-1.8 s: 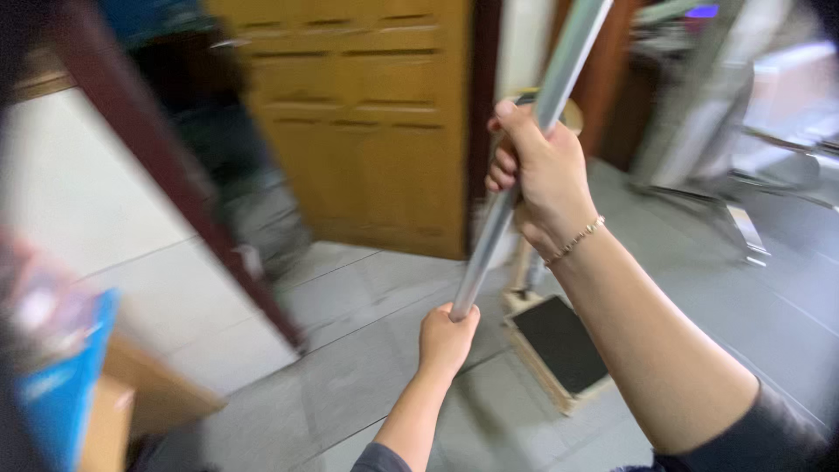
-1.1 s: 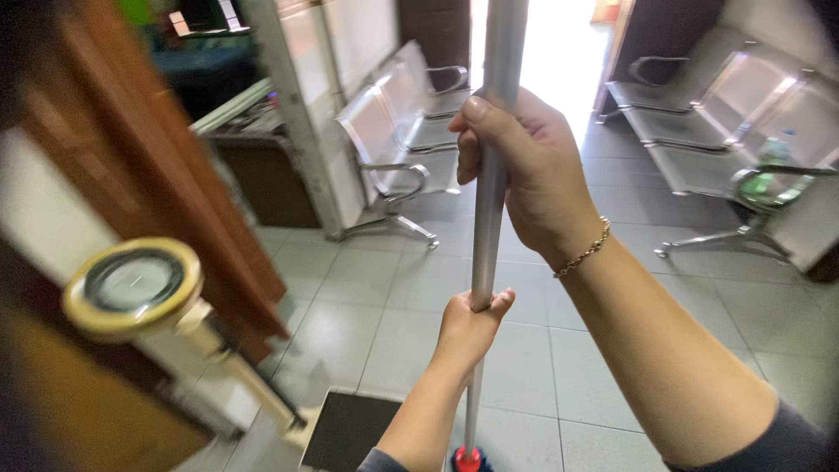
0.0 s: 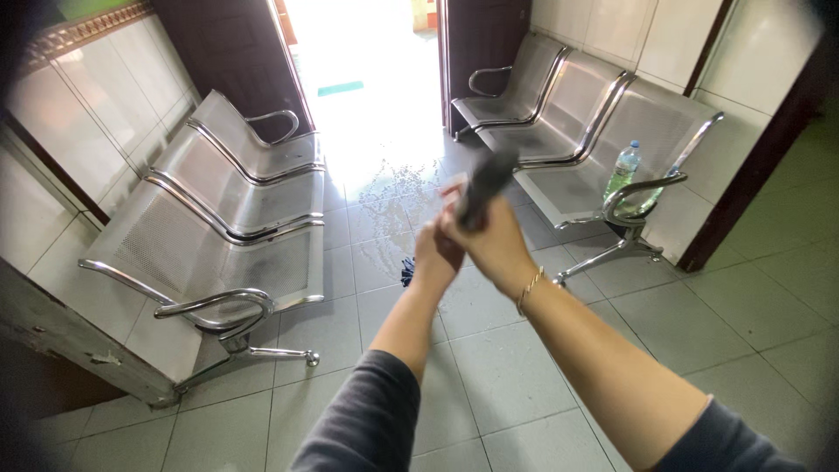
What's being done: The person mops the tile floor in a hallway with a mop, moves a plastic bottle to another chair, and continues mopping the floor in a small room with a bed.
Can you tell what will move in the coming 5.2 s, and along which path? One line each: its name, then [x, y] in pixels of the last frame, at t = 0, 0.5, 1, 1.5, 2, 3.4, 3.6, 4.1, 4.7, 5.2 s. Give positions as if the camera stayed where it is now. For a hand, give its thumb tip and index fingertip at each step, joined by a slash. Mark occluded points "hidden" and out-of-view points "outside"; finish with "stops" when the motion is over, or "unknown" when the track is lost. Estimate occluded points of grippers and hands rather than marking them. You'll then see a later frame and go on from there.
mop with blue head and silver handle: [446, 229] [425, 242] [398, 207] [401, 158] [393, 118] [383, 65] [383, 59] [376, 52] [381, 36] [406, 30]
left hand: [465, 231]/[459, 222] [451, 245]/[456, 238] [425, 219]/[424, 212] [422, 179]/[425, 176] [414, 140]/[416, 137] [396, 83]/[398, 81] [395, 78]/[397, 76] [387, 72]/[387, 67] [392, 55]/[392, 51] [420, 52]/[422, 51]
right hand: [440, 217]/[441, 202] [433, 220]/[433, 221] [401, 203]/[404, 200] [403, 152]/[407, 151] [395, 107]/[400, 108] [388, 54]/[389, 52] [387, 50]/[388, 48] [379, 42]/[379, 39] [386, 16]/[387, 15] [395, 5]/[397, 6]

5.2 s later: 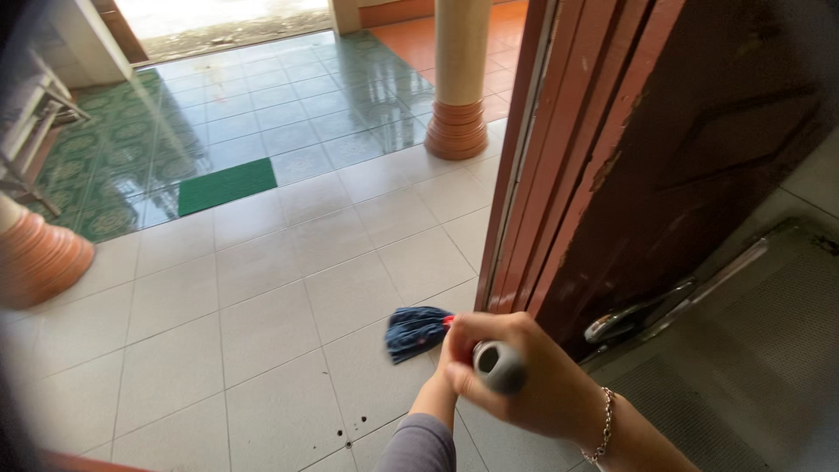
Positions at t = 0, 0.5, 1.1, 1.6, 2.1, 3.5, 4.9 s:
mop with blue head and silver handle: [461, 338] [472, 346] [346, 464] outside [643, 455] outside outside
left hand: [486, 342]/[492, 331] [500, 355]/[494, 346] [377, 449]/[364, 446] outside [626, 436]/[619, 428] outside outside
right hand: [455, 371]/[460, 365] [512, 399]/[500, 413] outside outside outside outside unknown

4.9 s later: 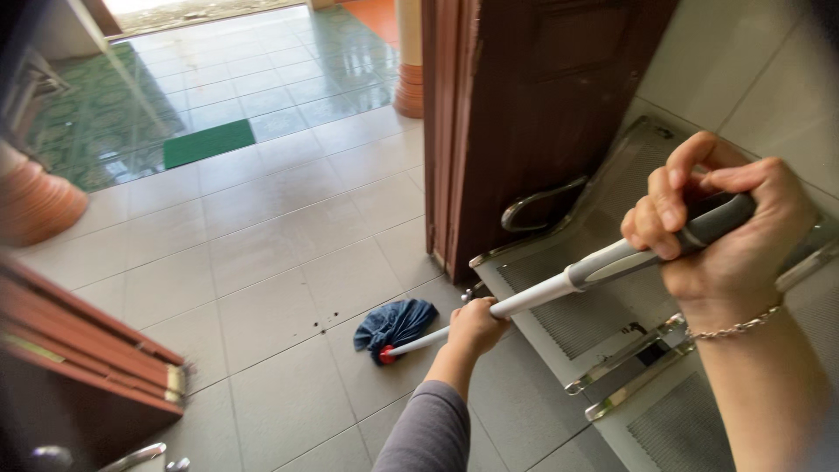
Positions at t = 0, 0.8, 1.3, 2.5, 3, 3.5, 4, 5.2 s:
mop with blue head and silver handle: [498, 309] outside [503, 415] outside outside outside outside outside
left hand: [511, 320]/[502, 307] outside/[299, 471] [491, 385]/[486, 387] outside outside outside outside outside
right hand: [719, 169]/[689, 196] [395, 471]/outside [739, 451]/[688, 461] outside outside outside outside outside

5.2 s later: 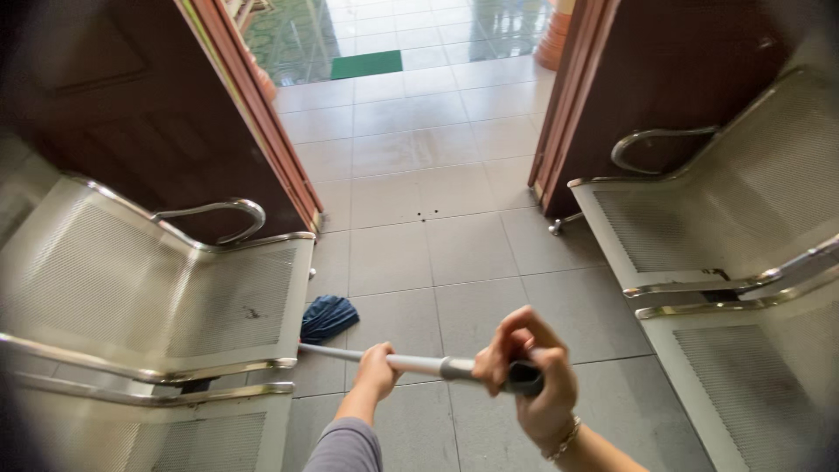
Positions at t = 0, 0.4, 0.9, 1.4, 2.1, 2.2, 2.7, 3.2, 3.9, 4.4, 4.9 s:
mop with blue head and silver handle: [391, 361] [445, 358] [655, 327] [823, 377] [609, 344] [550, 343] [388, 383] [425, 383] [731, 384] [747, 395] [565, 399]
left hand: [404, 368]/[393, 361] [447, 363]/[442, 353] [643, 335]/[638, 326] [830, 407]/[803, 395] [623, 356]/[617, 349] [559, 348]/[551, 341] [408, 384]/[394, 377] [441, 384]/[428, 369] [720, 389]/[740, 381] [746, 409]/[734, 401] [577, 393]/[572, 400]
right hand: [537, 348]/[507, 347] [633, 309]/[600, 316] outside outside outside outside [549, 335]/[511, 338] [599, 353]/[564, 356] outside outside outside

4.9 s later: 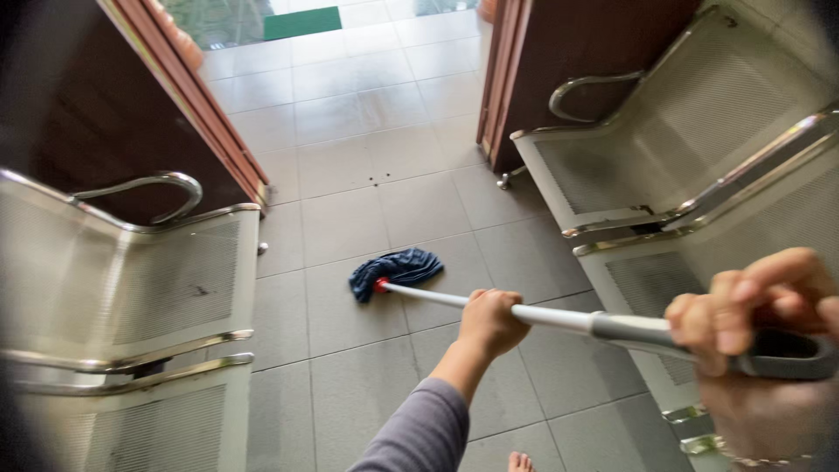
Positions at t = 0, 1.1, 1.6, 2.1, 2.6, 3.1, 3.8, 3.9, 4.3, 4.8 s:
mop with blue head and silver handle: [514, 312] [599, 404] [758, 461] outside outside outside outside outside outside outside
left hand: [525, 314]/[521, 321] [572, 373]/[561, 374] [708, 438]/[708, 426] [627, 462]/[616, 437] outside outside outside outside outside outside
right hand: [795, 305]/[746, 323] outside outside outside outside outside outside unknown

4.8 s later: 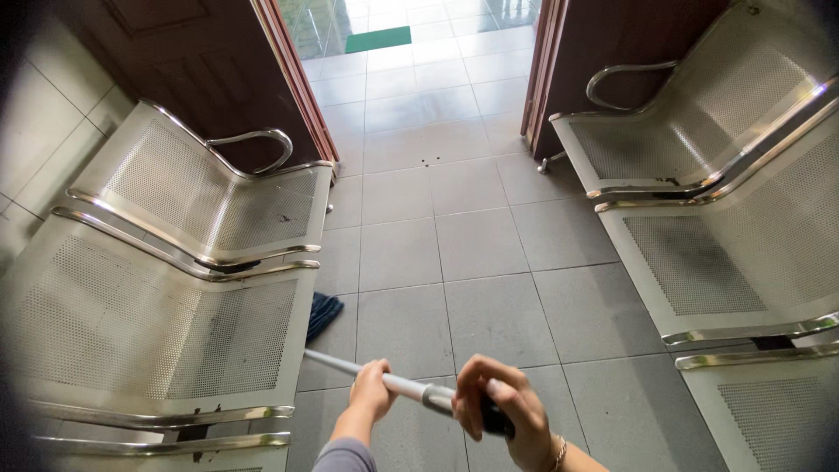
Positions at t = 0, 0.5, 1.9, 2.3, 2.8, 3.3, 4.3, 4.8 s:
mop with blue head and silver handle: [387, 380] [508, 336] [426, 335] [368, 392] [577, 345] [674, 373] [451, 361] [404, 426]
left hand: [398, 382]/[391, 372] [510, 333]/[507, 331] [436, 342]/[430, 333] [386, 374]/[378, 381] [574, 332]/[562, 340] [683, 395]/[665, 384] [464, 361]/[456, 361] [433, 407]/[412, 409]
right hand: [501, 380]/[473, 395] [685, 323]/[633, 348] [542, 344]/[510, 352] [442, 425]/[428, 450] [817, 337]/[732, 367] [602, 416]/[601, 422] [655, 336]/[598, 338] [588, 422]/[541, 418]

